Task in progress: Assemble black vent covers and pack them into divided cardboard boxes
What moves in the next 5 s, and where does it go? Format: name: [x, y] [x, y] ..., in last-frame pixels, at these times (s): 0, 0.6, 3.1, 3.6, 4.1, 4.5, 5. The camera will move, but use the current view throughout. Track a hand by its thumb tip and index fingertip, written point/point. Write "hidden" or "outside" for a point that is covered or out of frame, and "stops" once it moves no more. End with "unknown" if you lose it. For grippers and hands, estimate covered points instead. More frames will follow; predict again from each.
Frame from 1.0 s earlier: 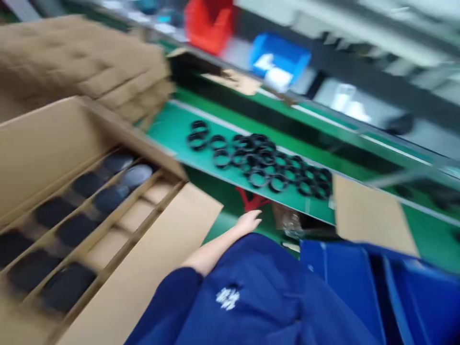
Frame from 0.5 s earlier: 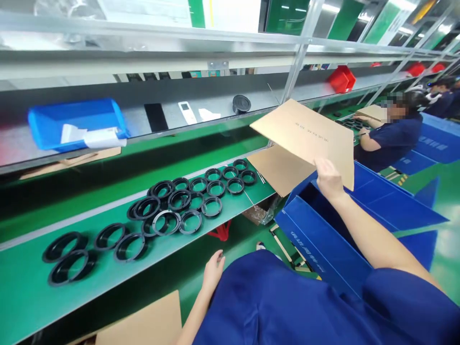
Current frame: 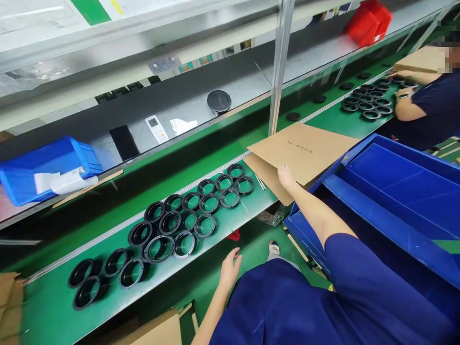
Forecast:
blue corrugated plastic box: [370, 230] [370, 230] [295, 202] [360, 237] [389, 225] [372, 230] [374, 225]
white utility knife: [259, 181] hidden hidden hidden hidden outside outside
left hand: [240, 258]/[241, 251] [241, 281]/[238, 277] unknown
right hand: [282, 174]/[281, 166] [254, 183]/[257, 181] [350, 262]/[347, 264] [424, 329]/[414, 324] unknown

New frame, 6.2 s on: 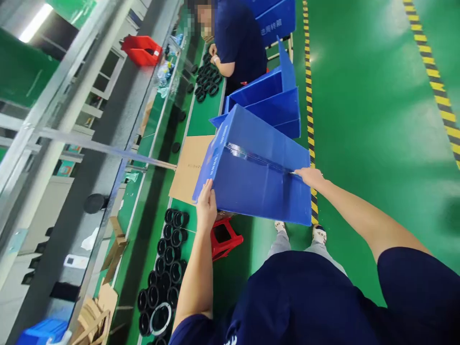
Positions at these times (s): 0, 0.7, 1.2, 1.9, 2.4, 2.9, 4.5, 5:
blue corrugated plastic box: [255, 172] [261, 168] [260, 167] [252, 173] [246, 180] [245, 180] [263, 187] [239, 189]
white utility knife: [295, 172] [317, 184] [314, 187] [324, 139] [291, 155] [296, 145] hidden hidden
left hand: [213, 191]/[213, 180] [217, 183]/[206, 177] [221, 180]/[206, 176] [279, 225]/[278, 209] [292, 240]/[293, 224] [296, 240]/[298, 225] unknown
right hand: [302, 175]/[294, 175] [318, 185]/[315, 187] [314, 186]/[312, 192] [325, 142]/[317, 142] [292, 163]/[293, 174] [298, 157]/[307, 162] [275, 203]/[285, 187] [293, 183]/[304, 177]

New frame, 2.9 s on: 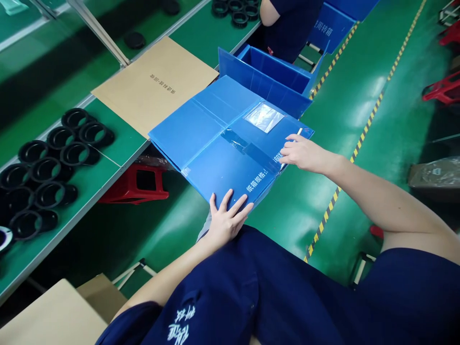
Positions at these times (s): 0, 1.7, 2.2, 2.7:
blue corrugated plastic box: [230, 144] [241, 162] [212, 149] [211, 146]
right hand: [287, 156]/[288, 164] [246, 181]/[261, 172] [268, 173]/[276, 173] [251, 167]/[257, 155]

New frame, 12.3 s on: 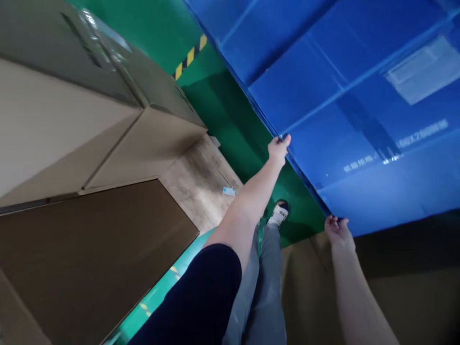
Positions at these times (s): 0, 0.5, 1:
blue corrugated plastic box: [367, 125] [354, 125] [396, 82]
right hand: [342, 216]/[339, 216] [334, 215]/[331, 214] [326, 209]/[324, 213]

